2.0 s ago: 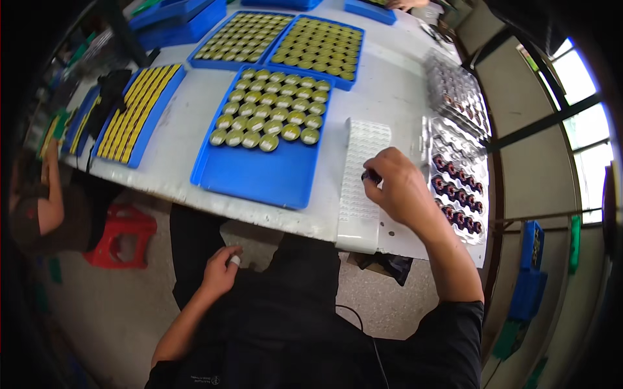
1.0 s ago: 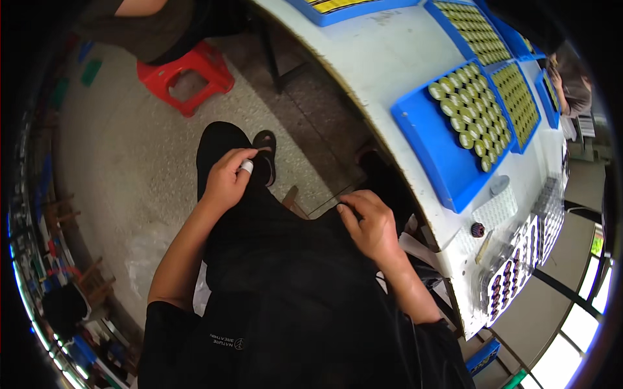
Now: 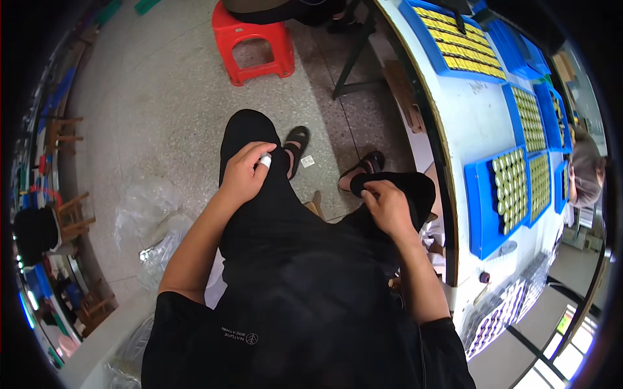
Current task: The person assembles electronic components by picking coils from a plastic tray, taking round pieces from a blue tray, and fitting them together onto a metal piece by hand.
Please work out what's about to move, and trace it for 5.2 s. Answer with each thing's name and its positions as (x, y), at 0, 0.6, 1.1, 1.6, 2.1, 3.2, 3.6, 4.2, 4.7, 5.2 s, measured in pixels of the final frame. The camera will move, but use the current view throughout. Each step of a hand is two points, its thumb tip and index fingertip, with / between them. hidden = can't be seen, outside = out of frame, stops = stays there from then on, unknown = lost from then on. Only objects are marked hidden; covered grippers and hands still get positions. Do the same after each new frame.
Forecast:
small square metal plate: (308, 161) (308, 161) (305, 163) (302, 164) (297, 125) (479, 218) (482, 257) (474, 279) (461, 260) (451, 235)
coil with round yellow base: (484, 277) (484, 277) (484, 277) (484, 277) (484, 277) (486, 280) (482, 275) (465, 288) (451, 272) (484, 305)
left hand: (263, 162)/(272, 148) (218, 158)/(219, 139) (208, 165)/(207, 149) (223, 152)/(221, 133) (290, 136)/(290, 117) (484, 217)/(492, 202) (489, 255)/(494, 239) (469, 291)/(478, 266) (446, 273)/(467, 252) (446, 243)/(460, 223)
right hand: (367, 195)/(369, 188) (319, 177)/(319, 175) (310, 170)/(310, 167) (301, 172)/(305, 171) (295, 141)/(290, 138) (478, 277)/(493, 274) (475, 283)/(492, 276) (455, 295)/(475, 291) (442, 277)/(462, 273) (476, 308)/(489, 305)

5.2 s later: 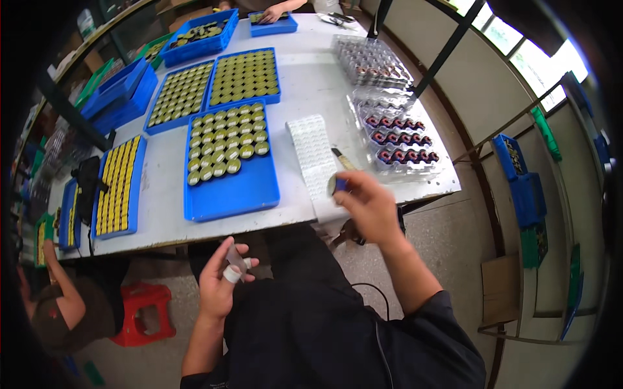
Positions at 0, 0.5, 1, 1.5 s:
coil with round yellow base: (337, 186) (415, 84) (415, 114) (413, 117)
right hand: (337, 200)/(337, 179) (417, 85)/(414, 83) (417, 113)/(420, 114) (415, 115)/(421, 115)

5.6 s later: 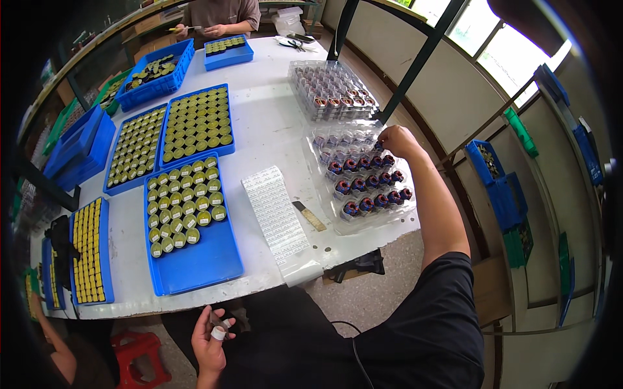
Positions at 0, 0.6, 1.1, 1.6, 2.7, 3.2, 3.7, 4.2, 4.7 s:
small square metal plate: (217, 322) (217, 321) (217, 320) (208, 331) (177, 326) (189, 330) (197, 335) (211, 342) (213, 341)
coil with round yellow base: (380, 145) (378, 146) (380, 146) (376, 146) hidden hidden hidden hidden (382, 177)
coil with round yellow base: (193, 235) (193, 235) (193, 235) (193, 235) (186, 283) (196, 338) (203, 344) (220, 355) (225, 352)
right hand: (388, 146)/(383, 142) (385, 146)/(385, 142) (384, 146)/(384, 142) (384, 142)/(386, 143) (198, 290)/(184, 272) (208, 342)/(190, 331) (216, 350)/(198, 343) (228, 359)/(213, 351) (237, 355)/(226, 348)

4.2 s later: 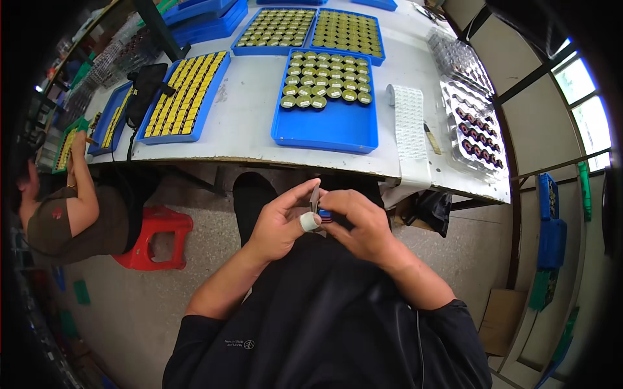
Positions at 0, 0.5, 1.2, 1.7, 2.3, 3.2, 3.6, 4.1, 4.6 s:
small square metal plate: (315, 198) (317, 199) (318, 198) (319, 194) (318, 199) (307, 196) stops
coil with round yellow base: (323, 213) (336, 209) (486, 113) (480, 116) (478, 117) hidden hidden hidden hidden
coil with round yellow base: (364, 98) (364, 98) (364, 98) (364, 98) (364, 98) (361, 100) (362, 99) (364, 101) (378, 102)
left hand: (316, 219)/(317, 183) (322, 215)/(320, 181) (323, 201)/(314, 178) (323, 197)/(314, 176) (320, 205)/(313, 180) (311, 204)/(303, 177) (306, 204)/(297, 179) (315, 206)/(307, 181) (311, 205)/(302, 177)
right hand: (324, 224)/(321, 203) (342, 219)/(342, 202) (483, 111)/(488, 117) (481, 113)/(485, 118) (480, 117)/(479, 117) (365, 107)/(368, 98) (366, 108)/(370, 100) (370, 108)/(364, 98) (370, 111)/(368, 98)

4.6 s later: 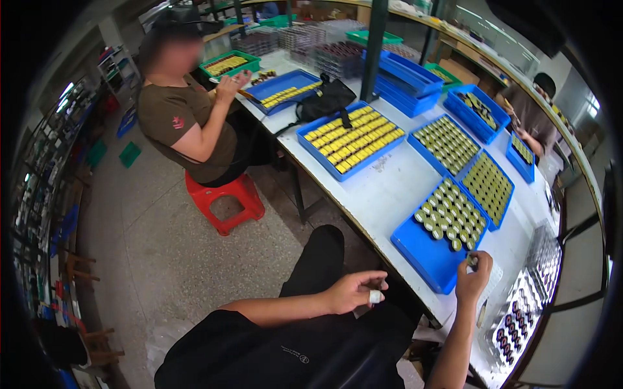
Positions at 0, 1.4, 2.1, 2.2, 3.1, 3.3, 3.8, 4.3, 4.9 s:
small square metal plate: (375, 285) (393, 295) (391, 295) (390, 297) (394, 299) (395, 295) (391, 293) (384, 291) (384, 291)
coil with round yellow base: (472, 261) (409, 299) (406, 302) (407, 303) (407, 309) (411, 311) (529, 304) stops
left hand: (375, 296)/(385, 273) (384, 313)/(406, 276) (386, 309)/(402, 283) (384, 308)/(399, 285) (386, 312)/(404, 288) (385, 310)/(404, 288) (387, 301)/(399, 275) (383, 298)/(390, 274) (380, 299)/(392, 275)
right hand: (462, 262)/(467, 253) (408, 295)/(404, 295) (399, 307)/(401, 298) (395, 311)/(402, 297) (388, 317)/(399, 302) (392, 315)/(405, 300) (512, 304)/(519, 297) (527, 301)/(525, 312) (522, 305)/(523, 303)

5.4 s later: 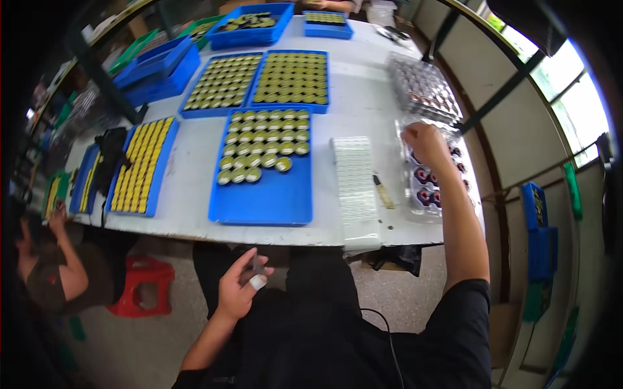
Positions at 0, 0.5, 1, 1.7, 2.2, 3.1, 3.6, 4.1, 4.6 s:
small square metal plate: (257, 265) (247, 274) (245, 254) (263, 265) (262, 265) (256, 271) (255, 266) (254, 270) (237, 277)
coil with round yellow base: (283, 163) (284, 164) (259, 256) (264, 281) (270, 280) (418, 138) (420, 142) stops
left hand: (261, 279)/(253, 251) (251, 285)/(242, 258) (246, 264)/(240, 233) (265, 279)/(263, 246) (264, 277)/(263, 250) (258, 276)/(253, 251) (260, 272)/(256, 249) (257, 281)/(251, 253) (240, 285)/(234, 260)
right hand: (404, 138)/(409, 135) (291, 170)/(296, 160) (273, 267)/(268, 245) (281, 283)/(268, 268) (279, 286)/(272, 273) (425, 135)/(433, 140) (428, 143)/(433, 144) (286, 176)/(286, 155) (278, 164)/(282, 148)

